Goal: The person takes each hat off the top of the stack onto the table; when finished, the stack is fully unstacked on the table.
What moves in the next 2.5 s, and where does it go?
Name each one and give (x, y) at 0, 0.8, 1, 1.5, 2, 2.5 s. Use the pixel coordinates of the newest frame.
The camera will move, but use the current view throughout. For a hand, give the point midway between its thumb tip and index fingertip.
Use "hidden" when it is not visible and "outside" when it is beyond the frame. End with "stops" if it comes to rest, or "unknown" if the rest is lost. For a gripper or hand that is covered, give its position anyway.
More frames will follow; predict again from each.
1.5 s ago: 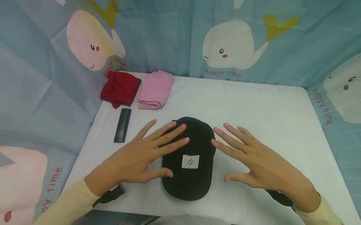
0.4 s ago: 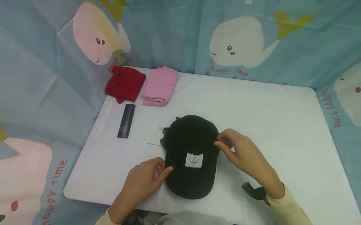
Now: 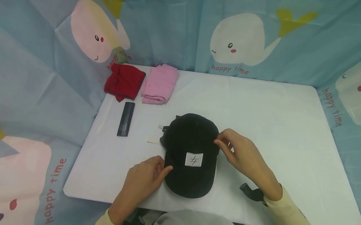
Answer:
black cap with white patch: (191, 155) (191, 156) (191, 155) (189, 154) (189, 151) (185, 132)
left hand: (163, 171) (163, 172) (163, 171) (161, 170) (159, 166) (149, 146)
right hand: (214, 144) (214, 140) (214, 138) (211, 136) (215, 131) (221, 113)

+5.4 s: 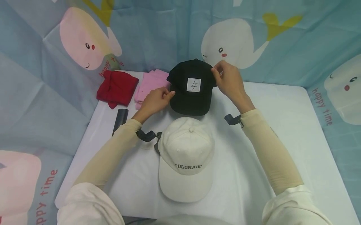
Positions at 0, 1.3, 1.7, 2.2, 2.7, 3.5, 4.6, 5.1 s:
black cap with white patch: (191, 86) (192, 94) stops
left hand: (167, 96) (170, 106) (170, 108) (157, 112) (147, 149) (157, 174) (153, 173) (154, 171)
right hand: (211, 68) (210, 80) (209, 83) (215, 89) (210, 120) (207, 137) (210, 131) (209, 128)

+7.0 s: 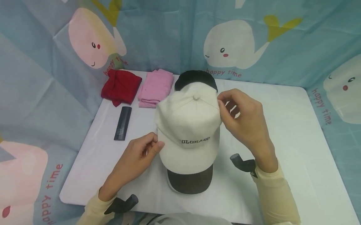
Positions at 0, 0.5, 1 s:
white Colorado cap: (188, 128) (204, 118) (231, 97)
left hand: (157, 148) (169, 138) (191, 111)
right hand: (218, 102) (238, 90) (270, 69)

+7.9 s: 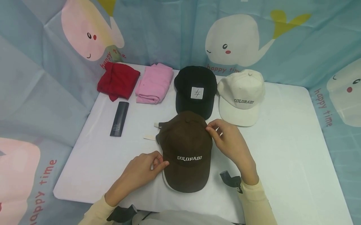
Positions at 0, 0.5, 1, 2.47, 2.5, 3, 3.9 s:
brown Colorado cap: (186, 151) (186, 151) (186, 150) (188, 143) (188, 142) (189, 138) (210, 125)
left hand: (161, 166) (161, 165) (160, 165) (159, 156) (159, 155) (160, 150) (178, 138)
right hand: (204, 130) (205, 130) (206, 130) (209, 120) (209, 119) (212, 114) (242, 105)

